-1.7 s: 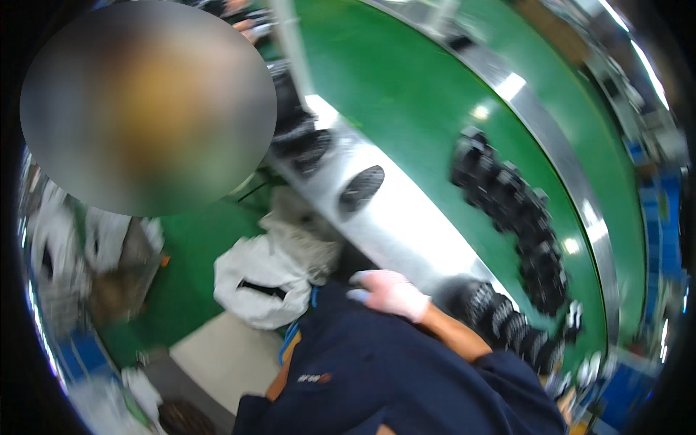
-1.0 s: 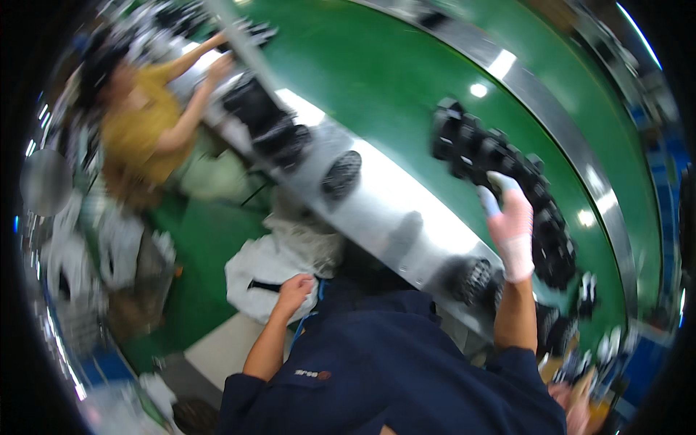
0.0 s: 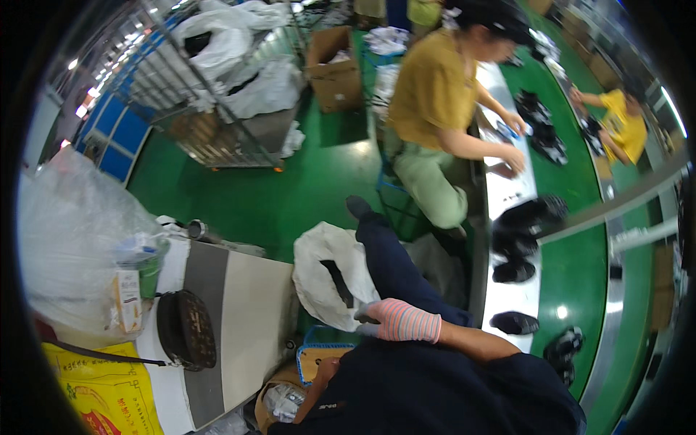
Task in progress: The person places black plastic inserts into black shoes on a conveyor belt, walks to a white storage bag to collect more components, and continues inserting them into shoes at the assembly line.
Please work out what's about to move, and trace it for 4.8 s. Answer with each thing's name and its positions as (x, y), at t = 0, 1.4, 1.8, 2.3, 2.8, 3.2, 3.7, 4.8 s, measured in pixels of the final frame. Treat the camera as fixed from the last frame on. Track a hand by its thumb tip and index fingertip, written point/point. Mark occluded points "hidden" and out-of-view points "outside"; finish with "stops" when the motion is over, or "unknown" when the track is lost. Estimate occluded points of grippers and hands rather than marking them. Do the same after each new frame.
large white woven sack: (207, 49) (207, 49) (193, 49) (193, 52) (185, 54) (183, 75) (177, 80) (178, 66)
left hand: (342, 360)/(342, 361) (218, 49)/(215, 51) (199, 50)/(197, 65) (194, 52)/(188, 62) (145, 45)/(129, 57) (137, 58)/(123, 50) (135, 68)/(130, 53) (126, 61)/(121, 53)
right hand: (361, 331)/(360, 318) (209, 34)/(203, 35) (212, 42)/(203, 44) (193, 42)/(189, 45) (158, 36)/(153, 34) (158, 57)/(154, 61) (145, 99)/(134, 105) (188, 57)/(180, 68)

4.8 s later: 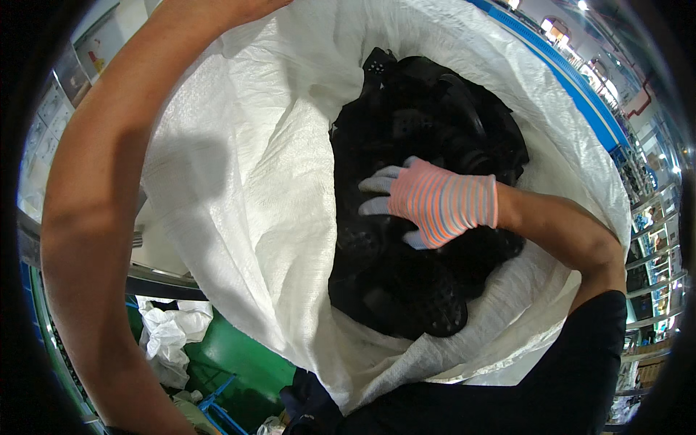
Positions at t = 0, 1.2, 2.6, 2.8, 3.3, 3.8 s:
large white woven sack: (381, 201) hidden (391, 250) stops
stack of black perforated inserts: hidden hidden (349, 161) (276, 179) (294, 188) (335, 195)
right hand: (414, 236)/(369, 211) (434, 200)/(422, 194) (369, 119)/(357, 97) (350, 86)/(343, 67) (379, 121)/(375, 113) (394, 100)/(349, 86)

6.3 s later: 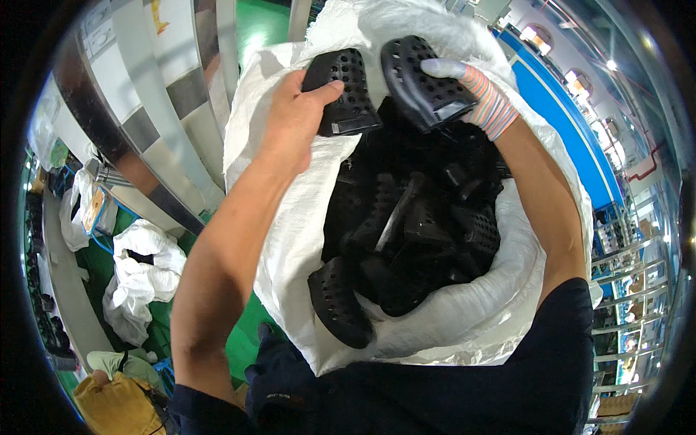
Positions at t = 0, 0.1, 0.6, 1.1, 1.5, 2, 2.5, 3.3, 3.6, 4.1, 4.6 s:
stack of black perforated inserts: (341, 94) (352, 97) (305, 141) (361, 191) (249, 376) (143, 370) (100, 334) (76, 323) (65, 310) (51, 305) (45, 276)
stack of black perforated inserts: hidden hidden hidden (454, 165) (336, 233) (128, 327) (103, 232) (74, 260) (68, 265) (49, 265) (41, 253)
left hand: (338, 80)/(330, 73) (354, 64)/(355, 65) (289, 128)/(300, 117) (326, 162)/(349, 166) (227, 300)/(274, 283) (125, 340)/(137, 334) (97, 342)/(98, 329) (78, 334)/(73, 322) (67, 323)/(65, 313) (51, 318)/(52, 314) (46, 284)/(48, 284)
right hand: (417, 65)/(401, 66) (389, 62)/(374, 61) (375, 120)/(385, 107) (493, 99)/(443, 60) (192, 313)/(187, 267) (89, 336)/(88, 330) (89, 246)/(86, 249) (63, 245)/(63, 254) (51, 257)/(58, 270) (37, 260)/(43, 267) (36, 256)/(43, 267)

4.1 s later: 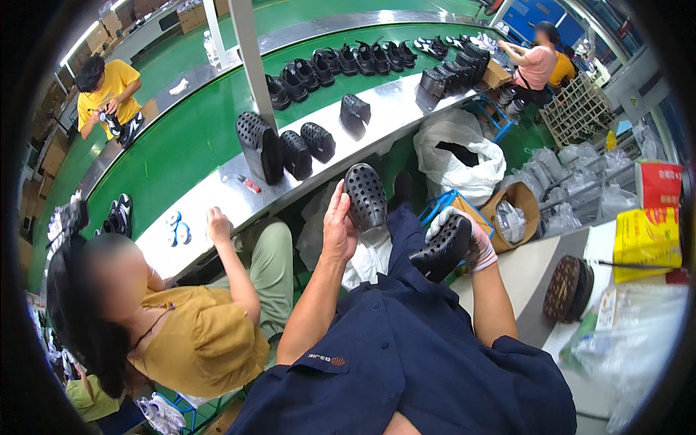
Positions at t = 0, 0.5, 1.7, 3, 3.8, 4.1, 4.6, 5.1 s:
stack of black perforated inserts: (365, 197) (405, 136) (338, 145) (344, 123) (342, 115) stops
stack of black perforated inserts: (442, 248) (438, 141) (386, 97) hidden (436, 84) stops
black and grey sneaker: (332, 60) (332, 60) (332, 60) (332, 60) (332, 60) (332, 60) (332, 60) (306, 71)
black and grey sneaker: (348, 60) (348, 60) (348, 60) (348, 60) (348, 60) (348, 60) (348, 60) (325, 66)
black and grey sneaker: (365, 59) (365, 59) (365, 59) (365, 59) (365, 59) (346, 64) (362, 49) (369, 46)
black and grey sneaker: (381, 58) (381, 58) (381, 58) (381, 58) (381, 58) (361, 62) (377, 33) (374, 39)
black and grey sneaker: (394, 57) (394, 57) (394, 57) (394, 57) (394, 57) (377, 58) (395, 47) (389, 40)
black and grey sneaker: (407, 53) (407, 53) (407, 53) (407, 53) (388, 49) (387, 52) (403, 39) (401, 40)
left hand: (343, 194)/(348, 180) (391, 131)/(390, 131) (332, 161)/(331, 168) (360, 133)/(340, 135) (385, 73)/(375, 60) (372, 80)/(365, 77) (388, 41)/(385, 41) (323, 84)/(319, 86)
right hand: (461, 223)/(441, 221) (436, 114)/(415, 120) (375, 80)/(368, 93) (354, 85)/(349, 91) (390, 64)/(397, 61) (382, 71)/(387, 68) (402, 49)/(408, 49) (336, 83)/(334, 78)

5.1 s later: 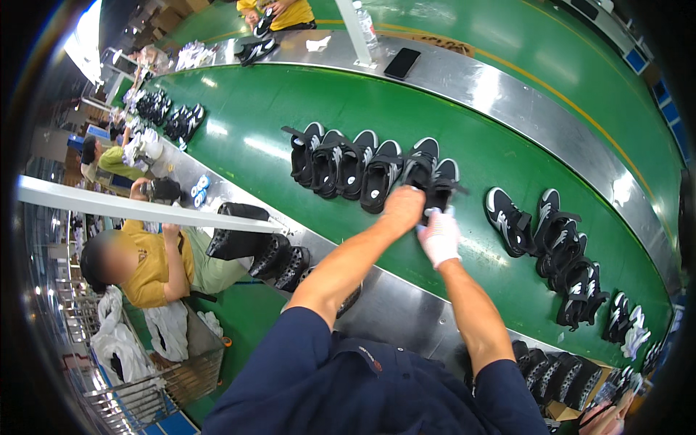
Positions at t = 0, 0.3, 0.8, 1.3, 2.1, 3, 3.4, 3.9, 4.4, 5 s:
stack of black perforated inserts: (481, 366) (481, 366) (481, 366) (481, 366) (481, 366) (480, 360) (495, 362) (492, 371) stops
black perforated insert: hidden hidden hidden hidden hidden hidden hidden hidden (455, 364) (459, 331)
black and grey sneaker: (307, 153) (307, 153) (303, 155) (369, 176) (410, 304) stops
black and grey sneaker: (327, 163) (327, 163) (325, 166) (394, 172) (438, 313) (456, 320) (456, 320) (456, 320) (456, 320) (460, 315)
black and grey sneaker: (356, 164) (356, 164) (352, 164) (432, 182) (398, 157) stops
black and grey sneaker: (381, 175) (381, 175) (381, 169) (461, 184) (425, 165) stops
black and grey sneaker: (419, 169) (487, 190) (474, 185) stops
black and grey sneaker: (440, 189) (508, 211) (489, 210) stops
left hand: (418, 205)/(413, 201) (497, 235)/(493, 227) (315, 204)/(318, 181) (403, 210)/(400, 206) (417, 339)/(415, 330) (475, 352)/(485, 324) (491, 348)/(505, 331) (493, 361)/(502, 342) (468, 346)/(470, 341) (460, 320)/(458, 317)
right hand: (418, 227)/(432, 214) (498, 248)/(511, 240) (343, 207)/(350, 184) (442, 223)/(446, 197) (426, 333)/(438, 325) (453, 378)/(493, 377) (477, 376)/(496, 377) (473, 388)/(491, 388) (442, 384)/(454, 384) (453, 338)/(460, 342)

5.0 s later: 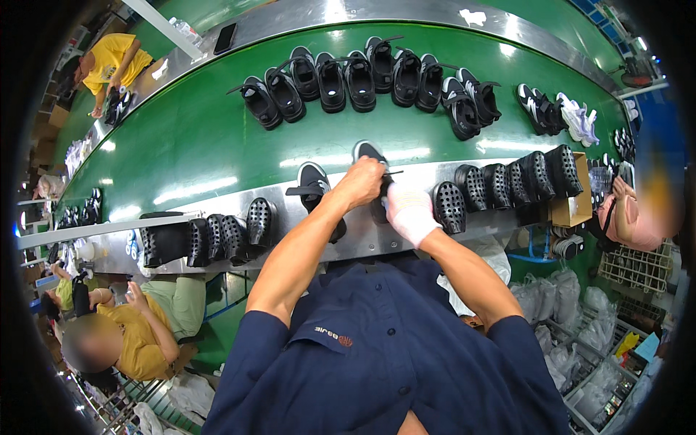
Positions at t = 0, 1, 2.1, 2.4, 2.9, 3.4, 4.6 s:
black perforated insert: (386, 191) hidden (329, 240) (350, 232) hidden hidden hidden
black and grey sneaker: (318, 196) (323, 197) (319, 191) (325, 188) (320, 186) (337, 189) (330, 194)
black and grey sneaker: (373, 174) (367, 188) stops
left hand: (378, 181)/(376, 180) (334, 218)/(315, 204) (329, 218)/(326, 208) (336, 203)/(329, 198) (333, 195)/(340, 189) (346, 214)/(319, 184) (332, 212)/(336, 203)
right hand: (384, 199)/(395, 201) (382, 200)/(389, 194) (328, 255)/(338, 244) (349, 247)/(370, 241) (341, 211)/(344, 209) (353, 212)/(363, 199) (338, 172)/(332, 179)

